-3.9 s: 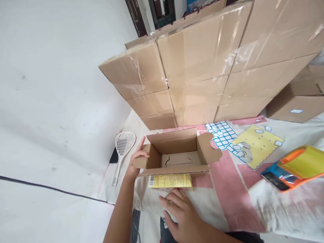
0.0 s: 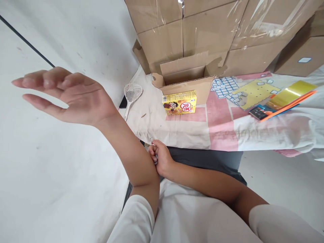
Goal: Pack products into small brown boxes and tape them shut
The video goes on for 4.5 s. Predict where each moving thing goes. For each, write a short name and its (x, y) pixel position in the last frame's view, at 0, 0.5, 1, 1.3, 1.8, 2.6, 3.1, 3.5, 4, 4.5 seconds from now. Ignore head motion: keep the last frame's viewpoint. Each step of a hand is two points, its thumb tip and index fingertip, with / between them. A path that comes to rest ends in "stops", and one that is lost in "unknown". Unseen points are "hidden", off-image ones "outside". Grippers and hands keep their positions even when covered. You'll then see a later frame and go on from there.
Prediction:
left hand: (27, 100)/(7, 60) (38, 107)/(36, 93) (42, 114)/(50, 113) (138, 117)/(145, 116) (170, 127)/(180, 124) (175, 139)/(176, 132) (167, 121)/(172, 126) unknown
right hand: (151, 142)/(154, 149) (154, 142)/(156, 147) (152, 141)/(153, 145) (162, 126)/(164, 131) (174, 126)/(173, 123) (179, 119)/(175, 117) (177, 119)/(168, 120) (176, 122)/(167, 110) (183, 127)/(177, 107) (194, 118)/(187, 103)

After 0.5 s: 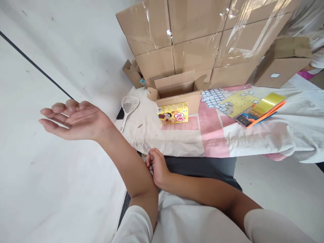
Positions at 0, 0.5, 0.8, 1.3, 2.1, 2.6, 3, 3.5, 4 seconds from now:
left hand: (44, 123)/(41, 110) (46, 130)/(53, 128) (134, 129)/(141, 128) (164, 136)/(174, 134) (170, 148)/(171, 141) (162, 132)/(166, 136) unknown
right hand: (150, 152)/(152, 156) (148, 150)/(149, 155) (157, 136)/(159, 141) (168, 135)/(167, 133) (173, 129)/(169, 127) (170, 129)/(162, 130) (170, 132)/(161, 121) (175, 137)/(169, 119) (185, 128)/(179, 114)

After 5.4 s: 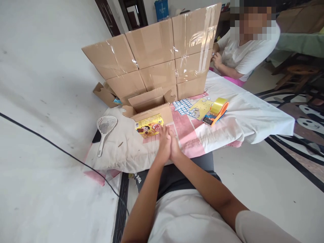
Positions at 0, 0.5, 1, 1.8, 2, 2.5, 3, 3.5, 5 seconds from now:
right hand: (168, 128)/(160, 124) (164, 129)/(157, 123) (138, 151)/(135, 143) (158, 151)/(153, 154) (168, 156)/(163, 159) (182, 197)/(171, 189) (194, 204)/(181, 198) (188, 173)/(184, 178) (179, 163)/(179, 167)

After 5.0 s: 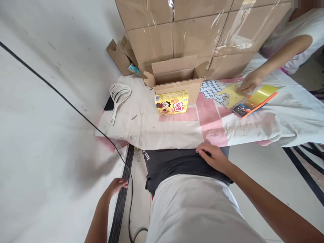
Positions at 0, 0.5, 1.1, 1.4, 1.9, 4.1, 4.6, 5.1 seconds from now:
small brown cardboard box: (176, 80) (176, 80) (176, 83) (177, 84) (178, 82) (191, 62) (207, 74) (187, 94)
yellow snack box: (172, 103) (174, 106) (187, 61) (179, 88) (184, 91) (179, 99) stops
left hand: (136, 170)/(128, 178) (162, 114)/(158, 104) (155, 93)/(160, 88) (155, 97)/(160, 91) (156, 97)/(161, 90) unknown
right hand: (200, 151)/(198, 154) (183, 111)/(185, 100) (200, 60)/(202, 51) (191, 82)/(190, 78) (197, 82)/(193, 81) (214, 61)/(196, 65) (237, 81)/(208, 81) (213, 92)/(215, 81)

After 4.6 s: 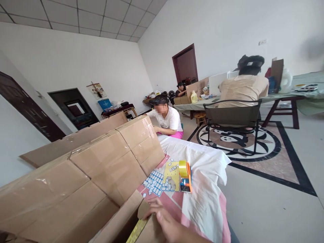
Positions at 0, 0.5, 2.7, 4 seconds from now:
small brown cardboard box: (136, 223) outside (137, 235) (140, 228)
orange and blue tape dispenser with yellowish tape: (185, 176) (185, 176) (185, 175) (178, 206)
right hand: (158, 210)/(141, 220) (153, 213)/(149, 198) (180, 167)/(185, 164) (177, 206)/(175, 190)

